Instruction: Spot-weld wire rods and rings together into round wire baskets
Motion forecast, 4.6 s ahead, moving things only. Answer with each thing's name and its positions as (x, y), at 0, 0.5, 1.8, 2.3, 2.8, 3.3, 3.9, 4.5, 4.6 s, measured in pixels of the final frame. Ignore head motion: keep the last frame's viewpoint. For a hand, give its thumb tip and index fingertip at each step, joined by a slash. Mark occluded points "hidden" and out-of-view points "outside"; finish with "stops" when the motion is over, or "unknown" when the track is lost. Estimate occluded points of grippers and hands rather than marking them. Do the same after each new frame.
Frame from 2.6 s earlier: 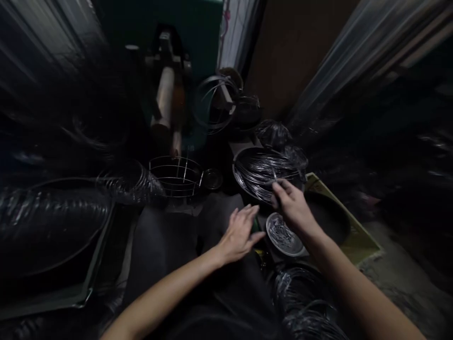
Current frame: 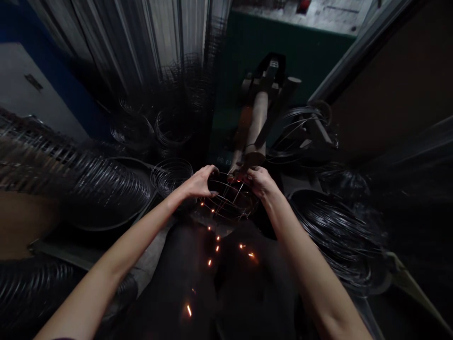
oval wire basket frame: (228, 195) (234, 227) (229, 264) (222, 266) (231, 267) (240, 211) (239, 196) stops
pair of curved handle wires: (244, 179) (269, 192) (240, 210) (244, 221) (245, 221) (255, 177) (254, 170) (250, 177) (252, 174)
left hand: (216, 193)/(219, 176) (211, 252)/(230, 229) (254, 221)/(256, 232) (244, 221)/(249, 226) (215, 266)/(225, 242) (229, 211)/(231, 195) (229, 195)/(226, 174) (229, 192)/(226, 170) (228, 192)/(226, 169)
right hand: (239, 164)/(243, 166) (259, 193)/(262, 196) (250, 228)/(244, 214) (223, 266)/(221, 266) (229, 245)/(235, 242) (242, 187)/(249, 188) (241, 171)/(246, 171) (241, 165)/(249, 170) (247, 161)/(253, 169)

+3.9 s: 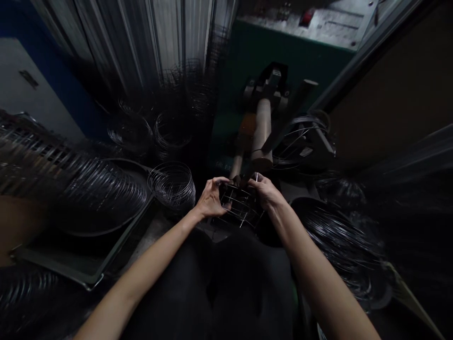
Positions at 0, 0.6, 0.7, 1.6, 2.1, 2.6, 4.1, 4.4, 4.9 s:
oval wire basket frame: (239, 203) (239, 203) (238, 201) (233, 203) (231, 201) (236, 205) outside outside outside
pair of curved handle wires: (256, 178) (251, 184) (254, 182) (248, 184) (245, 179) (249, 175) (247, 230) (240, 243) (238, 226)
left hand: (229, 202)/(227, 180) (229, 199)/(228, 176) (229, 199)/(227, 175) (221, 197)/(217, 175) (220, 193)/(214, 168) (221, 201)/(220, 175) (223, 237)/(216, 245) (226, 249)/(227, 245) (229, 227)/(230, 220)
right hand: (242, 178)/(248, 178) (243, 172)/(250, 177) (249, 168)/(255, 175) (242, 171)/(251, 173) (240, 171)/(249, 172) (251, 161)/(259, 163) (278, 261)/(265, 251) (266, 272)/(258, 253) (261, 247)/(248, 226)

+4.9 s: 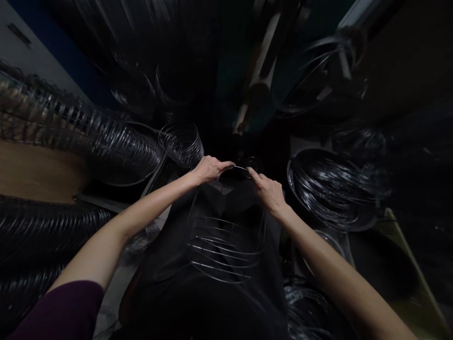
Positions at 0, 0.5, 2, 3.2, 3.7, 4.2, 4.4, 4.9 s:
oval wire basket frame: (224, 251) (233, 222) (230, 216) (216, 209) (219, 186) (222, 165) (220, 163) (212, 153)
pair of curved handle wires: (240, 167) (243, 132) (243, 130) (251, 135) (251, 140) (252, 145) (254, 147) (242, 138)
short wire crosspiece: hidden hidden hidden hidden hidden hidden (271, 177) (245, 139)
left hand: (231, 168)/(233, 164) (233, 134)/(235, 131) (232, 131)/(225, 134) (186, 194)/(193, 198) unknown
right hand: (258, 182)/(249, 168) (258, 144)/(250, 132) (255, 138)/(253, 142) (273, 165)/(266, 164) (318, 249)/(321, 247) (315, 222)/(313, 220) (273, 177)/(271, 178) (246, 139)/(246, 145)

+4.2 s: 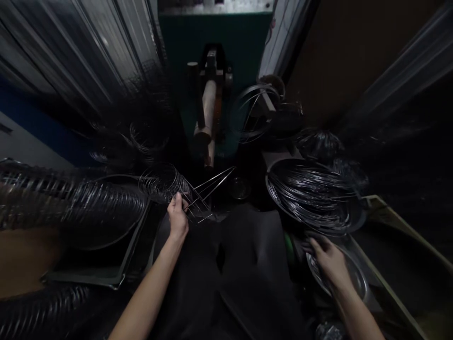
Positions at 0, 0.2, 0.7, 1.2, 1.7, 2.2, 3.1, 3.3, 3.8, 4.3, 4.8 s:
oval wire basket frame: (197, 203) (195, 202) (186, 193) (183, 188) (183, 189) (181, 186) (185, 209) (191, 217) (212, 220) (193, 207) (187, 207)
pair of curved handle wires: (221, 178) (223, 179) (209, 174) (206, 172) (206, 173) (201, 167) (213, 203) (214, 176) (236, 185) (223, 182) (217, 188)
short wire crosspiece: hidden (247, 203) (211, 174) (208, 171) (209, 170) hidden hidden hidden hidden hidden hidden
left hand: (180, 192)/(188, 195) (173, 192)/(185, 195) (165, 184)/(178, 190) (167, 178)/(179, 185) (165, 173)/(179, 181) (162, 169)/(176, 176) (175, 227)/(182, 220) (161, 209)/(176, 211) (179, 203)/(186, 211) (174, 197)/(178, 208) (169, 201)/(174, 211)
right hand: (309, 238)/(308, 236) (247, 203)/(249, 204) (211, 176)/(215, 179) (208, 173)/(214, 176) (208, 170)/(213, 171) (218, 176)/(223, 177) (201, 209)/(203, 210) (210, 231)/(206, 231) (321, 272)/(323, 272) (330, 259)/(336, 261) (328, 260)/(327, 259)

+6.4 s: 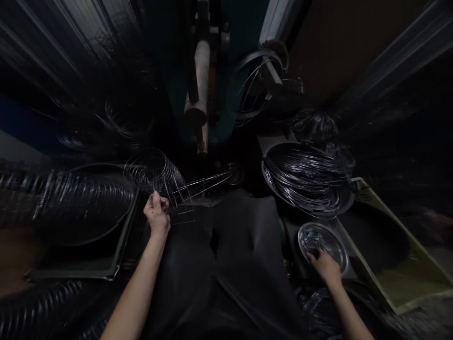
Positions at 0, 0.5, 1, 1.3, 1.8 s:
oval wire basket frame: (180, 200) (178, 198) (175, 192) (171, 185) (173, 182)
pair of curved handle wires: (214, 180) (207, 172) (205, 168) (201, 165) (200, 164)
short wire crosspiece: hidden hidden (226, 182) (206, 163) (204, 161)
left hand: (157, 193)/(162, 204) (153, 189)/(159, 200) (149, 186)/(157, 197) (149, 184)/(157, 194) (150, 182)/(159, 193)
right hand: (312, 251)/(315, 252) (321, 249)/(320, 246) (229, 183)/(232, 185) (206, 164)/(211, 167) (203, 163)/(209, 165)

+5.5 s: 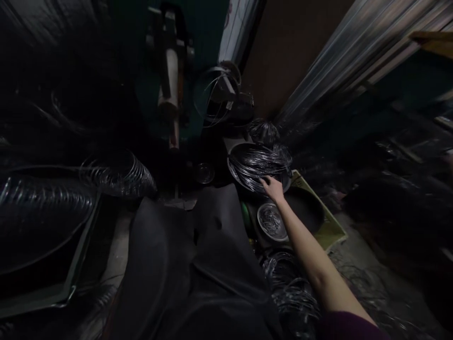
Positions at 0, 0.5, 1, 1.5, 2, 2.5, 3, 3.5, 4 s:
oval wire basket frame: hidden (192, 211) (180, 220) (180, 220) (188, 214) (189, 205) (185, 184) (177, 166) (175, 159)
pair of curved handle wires: hidden (259, 185) (229, 180) (168, 168) (207, 170) (200, 157) (184, 148) (179, 143) (179, 138)

